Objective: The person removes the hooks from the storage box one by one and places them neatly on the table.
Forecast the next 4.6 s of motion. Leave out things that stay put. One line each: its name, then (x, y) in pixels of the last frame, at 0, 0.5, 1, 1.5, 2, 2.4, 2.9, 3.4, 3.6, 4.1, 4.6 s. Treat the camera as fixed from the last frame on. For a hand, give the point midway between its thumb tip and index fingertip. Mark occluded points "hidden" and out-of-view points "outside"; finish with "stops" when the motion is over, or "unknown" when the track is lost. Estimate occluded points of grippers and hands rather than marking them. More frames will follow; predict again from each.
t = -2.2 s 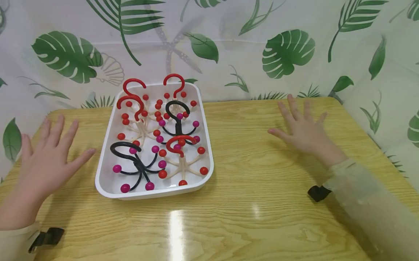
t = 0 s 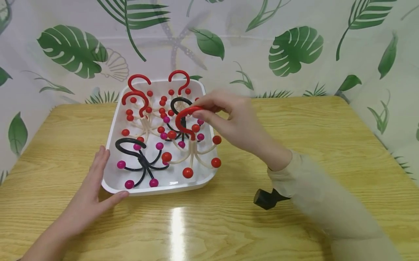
red and beige multi-prong hook: (192, 144) (232, 112) (237, 101) (230, 102) stops
black hook with magenta ball tips: (183, 122) (183, 122) (183, 122) (183, 122) (183, 122) (183, 122) (182, 122) (183, 123) (182, 119) (200, 112) (236, 106)
right hand: (202, 114) (244, 83) (245, 79) (237, 83) (235, 78) (204, 94) (191, 106) (191, 103) (193, 98) (214, 86) (251, 80)

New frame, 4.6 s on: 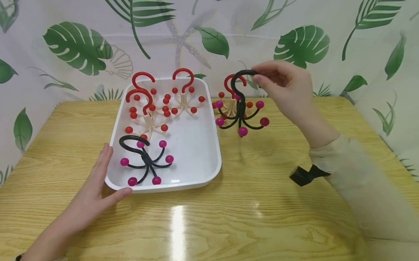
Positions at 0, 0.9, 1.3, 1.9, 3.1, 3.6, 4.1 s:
black hook with magenta ball tips: (241, 105) (275, 93) (269, 98) (264, 101) stops
right hand: (256, 79) (286, 71) (279, 77) (277, 83) (184, 117) (153, 132) (145, 137)

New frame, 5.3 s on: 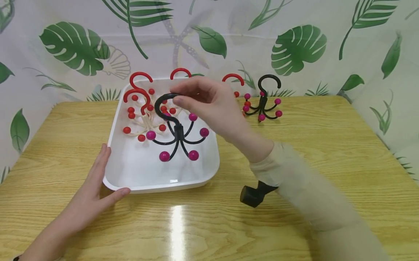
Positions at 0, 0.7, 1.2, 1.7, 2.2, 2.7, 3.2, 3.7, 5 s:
black hook with magenta ball tips: (179, 130) (235, 109) (239, 117) (234, 120) stops
right hand: (184, 100) (244, 82) (246, 93) (242, 98) (242, 101) (236, 98) (194, 93) (163, 90) (159, 101)

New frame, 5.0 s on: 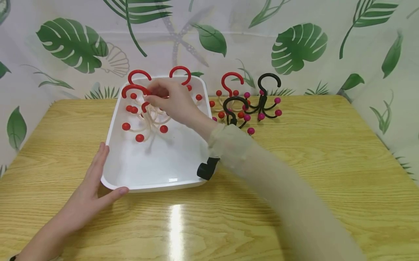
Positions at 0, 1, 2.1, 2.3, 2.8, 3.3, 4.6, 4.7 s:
red and beige multi-prong hook: (146, 114) (195, 120) (272, 113) (276, 114) (277, 116) (276, 119) (274, 124) (274, 124)
right hand: (158, 100) (212, 100) (292, 95) (294, 96) (292, 100) (291, 102) (287, 107) (287, 105)

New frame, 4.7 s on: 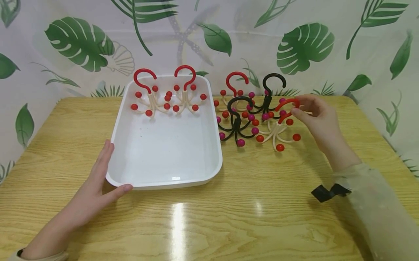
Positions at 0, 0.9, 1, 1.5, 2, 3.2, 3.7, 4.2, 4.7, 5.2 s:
red and beige multi-prong hook: (185, 92) (185, 92) (185, 92) (185, 92) (185, 92) (184, 90) (185, 87) (198, 95) (219, 110) (242, 126)
right hand: (292, 105) (250, 79) (241, 77) (203, 79) (195, 69) (196, 77) (197, 73) (216, 76) (241, 89) (264, 106)

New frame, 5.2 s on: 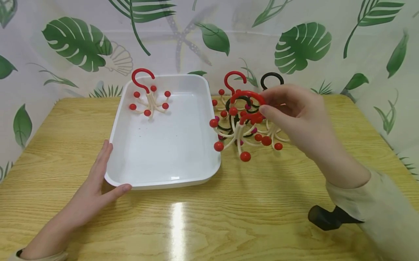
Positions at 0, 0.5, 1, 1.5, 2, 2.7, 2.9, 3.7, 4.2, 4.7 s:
red and beige multi-prong hook: (240, 125) (251, 136) (252, 142) (247, 145) (243, 145) stops
right hand: (262, 105) (269, 116) (269, 126) (262, 130) (259, 131) (261, 130) (265, 123) (230, 103) (176, 87) (161, 79)

